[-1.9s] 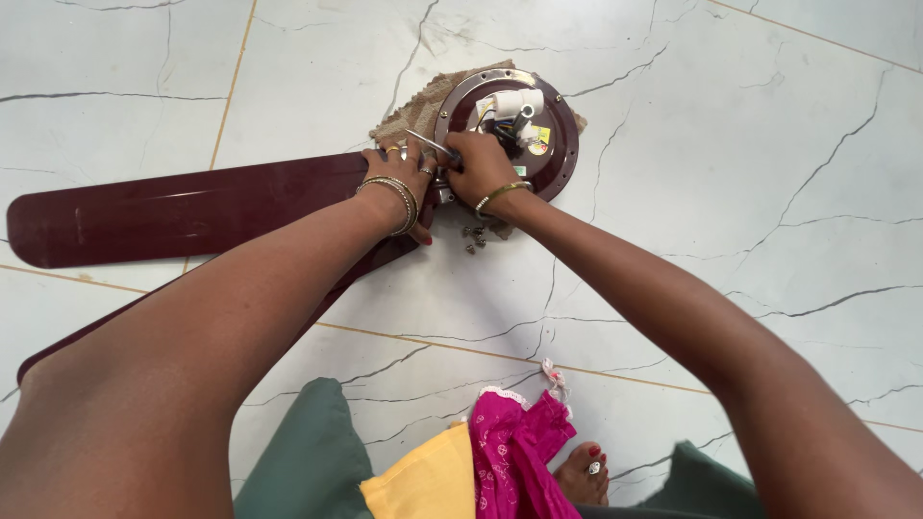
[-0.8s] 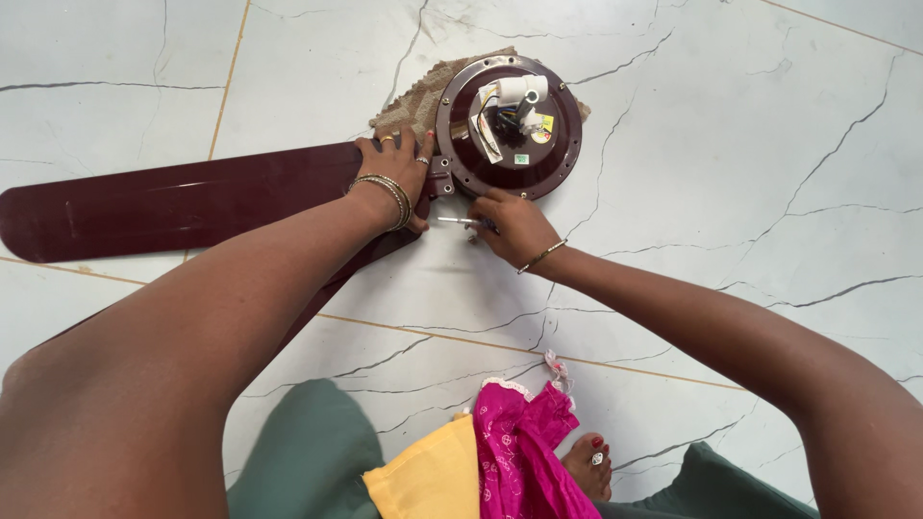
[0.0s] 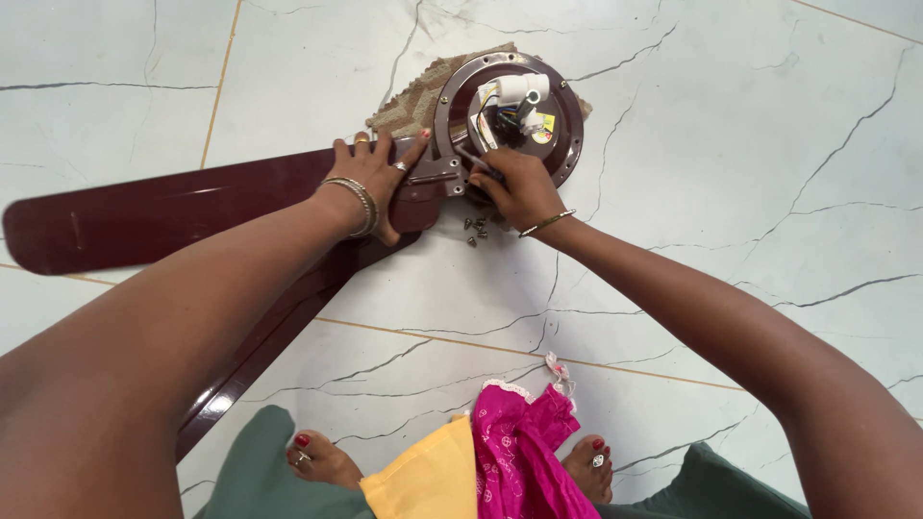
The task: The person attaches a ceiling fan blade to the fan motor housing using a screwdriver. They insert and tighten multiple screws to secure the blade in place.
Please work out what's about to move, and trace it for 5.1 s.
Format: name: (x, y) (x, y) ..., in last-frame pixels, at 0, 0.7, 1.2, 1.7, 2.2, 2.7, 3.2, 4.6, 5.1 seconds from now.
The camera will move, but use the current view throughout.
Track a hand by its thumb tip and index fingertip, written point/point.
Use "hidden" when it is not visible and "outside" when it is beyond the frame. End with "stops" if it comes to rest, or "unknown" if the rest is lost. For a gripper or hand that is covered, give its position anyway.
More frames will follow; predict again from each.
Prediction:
maroon fan blade: (224, 203) (232, 257) (230, 261) (227, 260) (225, 260) (223, 259) (225, 260) (229, 257) (231, 256)
small tester screwdriver: (485, 167) (464, 147) (454, 148) (443, 149) (449, 141) (436, 149) (429, 151) (474, 140) (463, 143)
left hand: (393, 249)/(426, 132) (413, 257)/(402, 137) (422, 262)/(406, 142) (415, 260)/(397, 140) stops
right hand: (474, 178)/(480, 175) (458, 163)/(457, 149) (451, 162)/(449, 149) (441, 159)/(439, 148) (443, 156)/(441, 143) (442, 156)/(436, 152) (442, 156)/(431, 154) (493, 140)/(473, 133) (489, 137)/(479, 139)

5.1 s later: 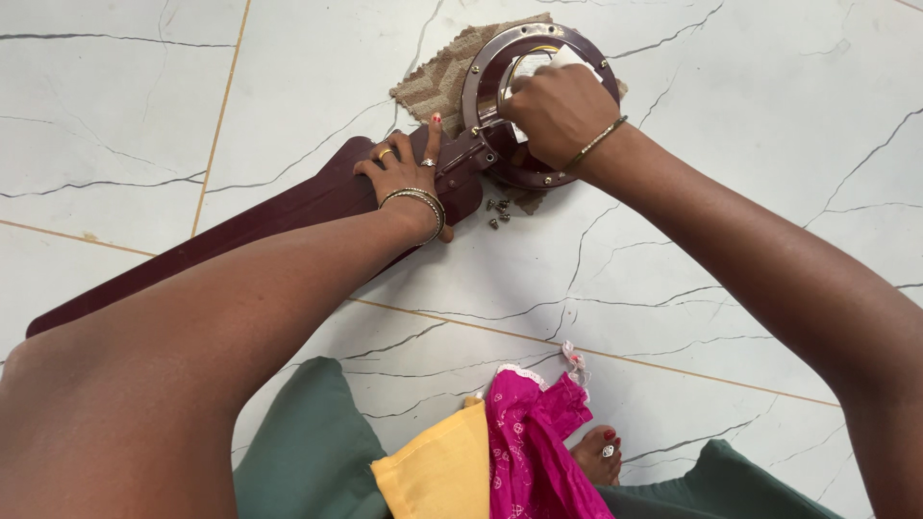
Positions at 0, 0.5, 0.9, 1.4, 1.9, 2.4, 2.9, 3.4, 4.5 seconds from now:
small tester screwdriver: (503, 121) hidden hidden hidden (482, 122) (481, 122) (481, 122) (481, 123) (488, 116)
left hand: (445, 241)/(432, 117) (445, 240)/(431, 116) (444, 241)/(429, 116) (443, 239)/(428, 117) (464, 234)/(445, 110) (464, 230)/(451, 119) stops
right hand: (532, 116)/(520, 118) (493, 118)/(499, 114) (498, 113)/(502, 110) (465, 108)/(487, 102) (492, 108)/(488, 99) (496, 110)/(477, 99) (500, 118)/(485, 100) (487, 112)/(480, 93) (500, 117)/(486, 85)

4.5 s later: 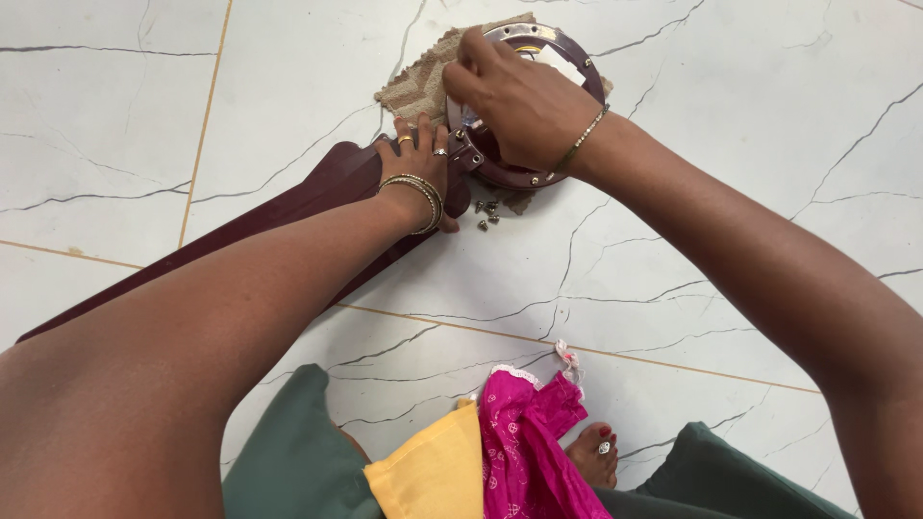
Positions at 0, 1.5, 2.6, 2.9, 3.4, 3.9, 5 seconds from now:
small tester screwdriver: (470, 118) hidden hidden hidden (464, 114) (508, 118) hidden
right hand: (482, 119)/(467, 87) (456, 130)/(484, 95) (457, 132)/(472, 99) (447, 126)/(474, 94) (451, 106)/(474, 83) (505, 81)/(517, 87) (486, 229)/(474, 226)

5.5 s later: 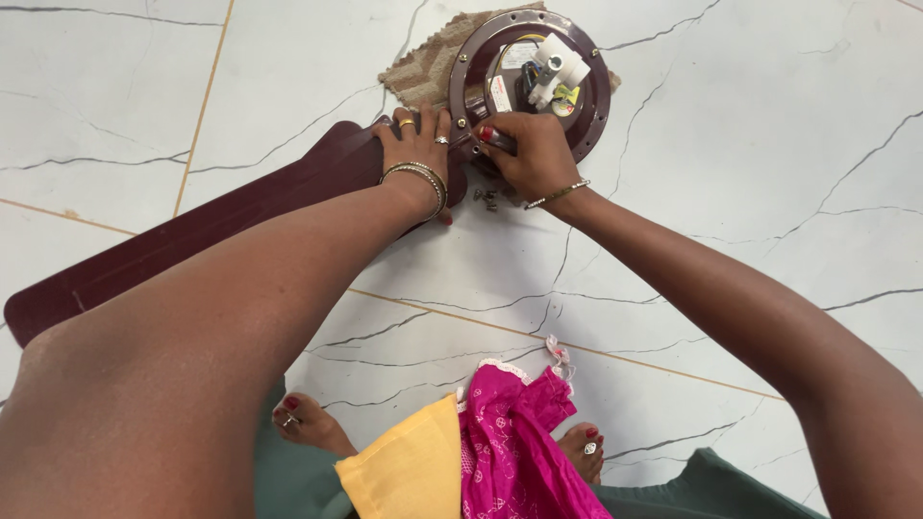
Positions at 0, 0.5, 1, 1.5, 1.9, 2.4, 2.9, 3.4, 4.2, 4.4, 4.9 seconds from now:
small tester screwdriver: (502, 141) (521, 146) (516, 143) (516, 145) (526, 145) (526, 142) (521, 137) (499, 70) (500, 103) (491, 118) (485, 122)
right hand: (484, 146)/(481, 132) (479, 151)/(471, 147) (482, 146)/(477, 144) (475, 153)/(470, 136) (484, 144)/(479, 142) (492, 153)/(476, 149) (484, 150)/(474, 142) (472, 69)/(475, 60) (478, 115)/(493, 96) (477, 134)/(484, 111) (479, 143)/(495, 111)

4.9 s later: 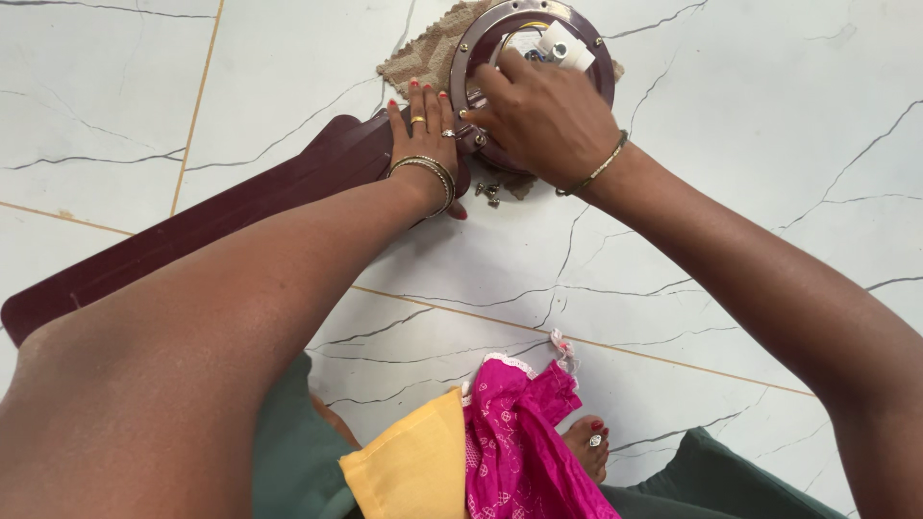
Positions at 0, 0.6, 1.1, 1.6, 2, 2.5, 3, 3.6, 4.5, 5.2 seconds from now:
maroon fan blade: (238, 215) (236, 215) (234, 217) (232, 220) (228, 228) stops
right hand: (478, 132)/(494, 99) (488, 136)/(515, 94) (486, 145)/(496, 130) (482, 147)/(515, 123) (511, 143)/(500, 131) (499, 153)/(492, 137) (493, 150)/(502, 133) (490, 148)/(505, 125) (492, 143)/(501, 114) (487, 151)/(482, 128)

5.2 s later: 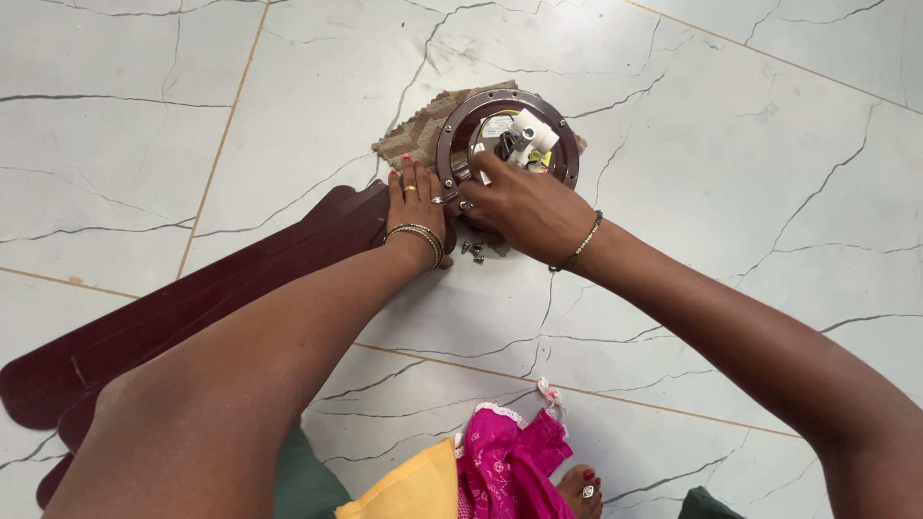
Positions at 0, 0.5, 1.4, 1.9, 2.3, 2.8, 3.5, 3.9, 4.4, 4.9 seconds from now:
maroon fan blade: (228, 293) (228, 292) (230, 289) (231, 289) (232, 287) (231, 287) (231, 286) (231, 286) (207, 230) (201, 97)
small tester screwdriver: hidden hidden (479, 199) (480, 198) (480, 198) (481, 197) (489, 194) (494, 192) (511, 164) (503, 198)
small metal screw: (463, 205) (460, 205) (464, 203) (462, 204) (464, 204) (463, 204) (465, 204) (464, 203) (452, 176) (452, 176)
left hand: (444, 265)/(427, 168) (446, 265)/(427, 168) (448, 264)/(430, 165) (449, 262)/(431, 165) (448, 262)/(432, 166) (447, 263)/(432, 165) (445, 262)/(431, 165) (439, 260)/(431, 165) (417, 244)/(437, 144) (390, 194)/(453, 113)
right hand: (472, 219)/(467, 200) (479, 211)/(476, 200) (483, 214)/(490, 198) (481, 219)/(488, 197) (475, 208)/(498, 192) (481, 210)/(505, 189) (484, 174)/(523, 194) (491, 177)/(526, 190) (541, 153)/(536, 159) (528, 198)/(527, 190)

